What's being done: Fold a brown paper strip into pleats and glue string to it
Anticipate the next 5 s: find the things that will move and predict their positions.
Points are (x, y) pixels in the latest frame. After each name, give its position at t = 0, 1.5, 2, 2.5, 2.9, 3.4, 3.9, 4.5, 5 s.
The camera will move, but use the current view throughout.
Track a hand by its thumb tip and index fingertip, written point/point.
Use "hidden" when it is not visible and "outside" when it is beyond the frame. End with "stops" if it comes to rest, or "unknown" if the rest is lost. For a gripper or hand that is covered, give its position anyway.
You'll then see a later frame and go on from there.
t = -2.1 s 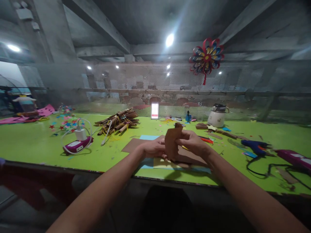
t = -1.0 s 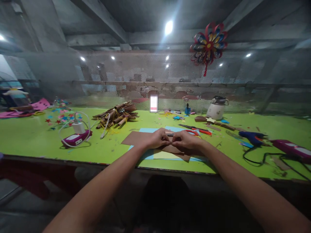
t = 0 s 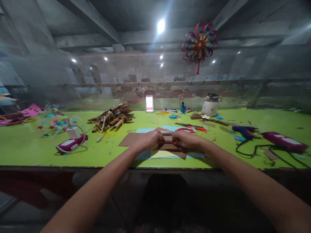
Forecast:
left hand: (160, 142)/(162, 146) (161, 141)/(162, 143) (159, 141)/(160, 142) (155, 140)/(162, 141) (167, 134)/(162, 140) (170, 136)/(174, 139) (172, 140)/(172, 143) (171, 140)/(166, 145) (173, 139)/(171, 145)
right hand: (176, 143)/(176, 144) (176, 144)/(177, 145) (182, 145)/(180, 147) (180, 143)/(177, 145) (173, 143)/(168, 138) (174, 137)/(169, 135) (173, 140)/(175, 144) (175, 142)/(176, 145) (176, 138)/(180, 140)

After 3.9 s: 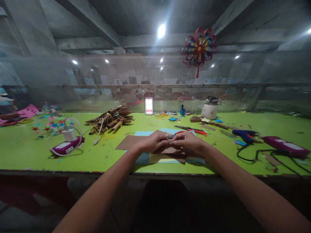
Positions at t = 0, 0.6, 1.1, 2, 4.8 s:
brown paper strip: (168, 148) (168, 149) (171, 149) (173, 138) (169, 151)
left hand: (172, 144)/(171, 147) (170, 144)/(165, 150) (172, 143)/(169, 149) (168, 137)/(172, 141) (163, 150)/(169, 147)
right hand: (172, 144)/(174, 148) (174, 146)/(175, 149) (175, 142)/(179, 145) (176, 137)/(172, 134) (181, 150)/(177, 152)

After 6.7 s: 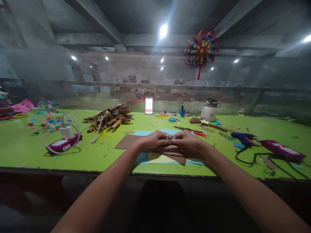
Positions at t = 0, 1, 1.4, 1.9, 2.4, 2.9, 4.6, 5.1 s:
brown paper strip: (169, 147) (172, 140) (174, 139) (170, 151) (166, 150) (168, 150) (170, 152) (167, 149)
left hand: (172, 143)/(169, 146) (168, 138)/(167, 142) (172, 141)/(175, 145) (167, 144)/(168, 144) (163, 149)/(163, 150) (167, 148)/(166, 151) (165, 150)/(163, 153) (171, 147)/(167, 151)
right hand: (172, 142)/(175, 147) (180, 131)/(177, 136) (177, 139)/(174, 138) (169, 146)/(168, 148) (169, 149)/(170, 150) (172, 149)/(171, 152) (180, 153)/(175, 150) (177, 150)/(170, 145)

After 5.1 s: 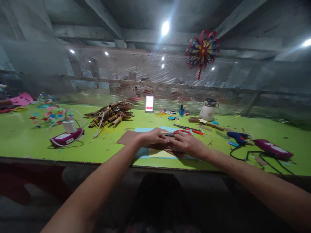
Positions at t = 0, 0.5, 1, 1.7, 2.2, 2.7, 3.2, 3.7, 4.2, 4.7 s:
brown paper strip: (166, 145) (165, 140) (169, 135) (176, 128) (177, 126) (183, 121) (180, 126) (170, 125) (168, 124) (168, 128)
left hand: (170, 143)/(166, 147) (169, 138)/(168, 139) (170, 136)/(169, 136) (169, 133)/(170, 132) (173, 132)/(174, 132) (167, 131)/(167, 132) (177, 135)/(174, 127) (169, 128)/(166, 125) (167, 127)/(167, 123) (168, 128)/(169, 126)
right hand: (176, 146)/(169, 141) (169, 135)/(168, 137) (171, 134)/(173, 133) (177, 131)/(176, 127) (175, 132)/(175, 129) (186, 120)/(187, 120) (184, 125)/(184, 123) (179, 130)/(178, 129) (177, 132)/(175, 129) (173, 134)/(172, 134)

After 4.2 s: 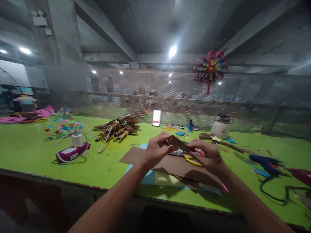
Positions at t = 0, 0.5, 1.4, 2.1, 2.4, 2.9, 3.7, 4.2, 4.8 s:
brown paper strip: (179, 143) (179, 149) (176, 143) (170, 140) (170, 144) (180, 154) (182, 133) (167, 135) (162, 135)
left hand: (179, 149)/(178, 142) (180, 150)/(180, 146) (179, 143)/(183, 144) (175, 140)/(177, 140) (178, 142)/(179, 143) (183, 159)/(181, 155) (169, 138)/(169, 139) (169, 137)/(168, 135) (162, 133)/(163, 132)
right hand: (189, 153)/(188, 150) (185, 156)/(183, 156) (174, 164)/(174, 165) (203, 138)/(204, 143) (207, 144)/(210, 149) (189, 158)/(183, 151) (190, 139)/(190, 141) (175, 145)/(176, 147) (201, 167)/(185, 153)

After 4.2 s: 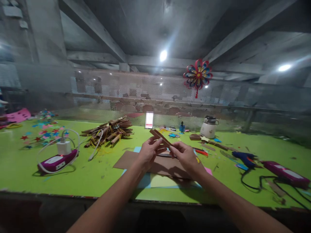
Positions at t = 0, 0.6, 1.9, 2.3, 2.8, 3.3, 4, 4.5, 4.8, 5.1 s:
brown paper strip: (161, 138) (157, 138) (148, 132) (152, 134) stops
scissors with red and yellow handles: (168, 155) (178, 157) (183, 147) (183, 156) (183, 156) (183, 155) (183, 154) (183, 155) stops
left hand: (164, 140)/(163, 138) (157, 137)/(158, 136) (147, 133)/(146, 129) (152, 134)/(151, 131) stops
right hand: (170, 148)/(170, 149) (193, 167)/(179, 155) (183, 155)/(177, 145) (177, 161)/(175, 151) stops

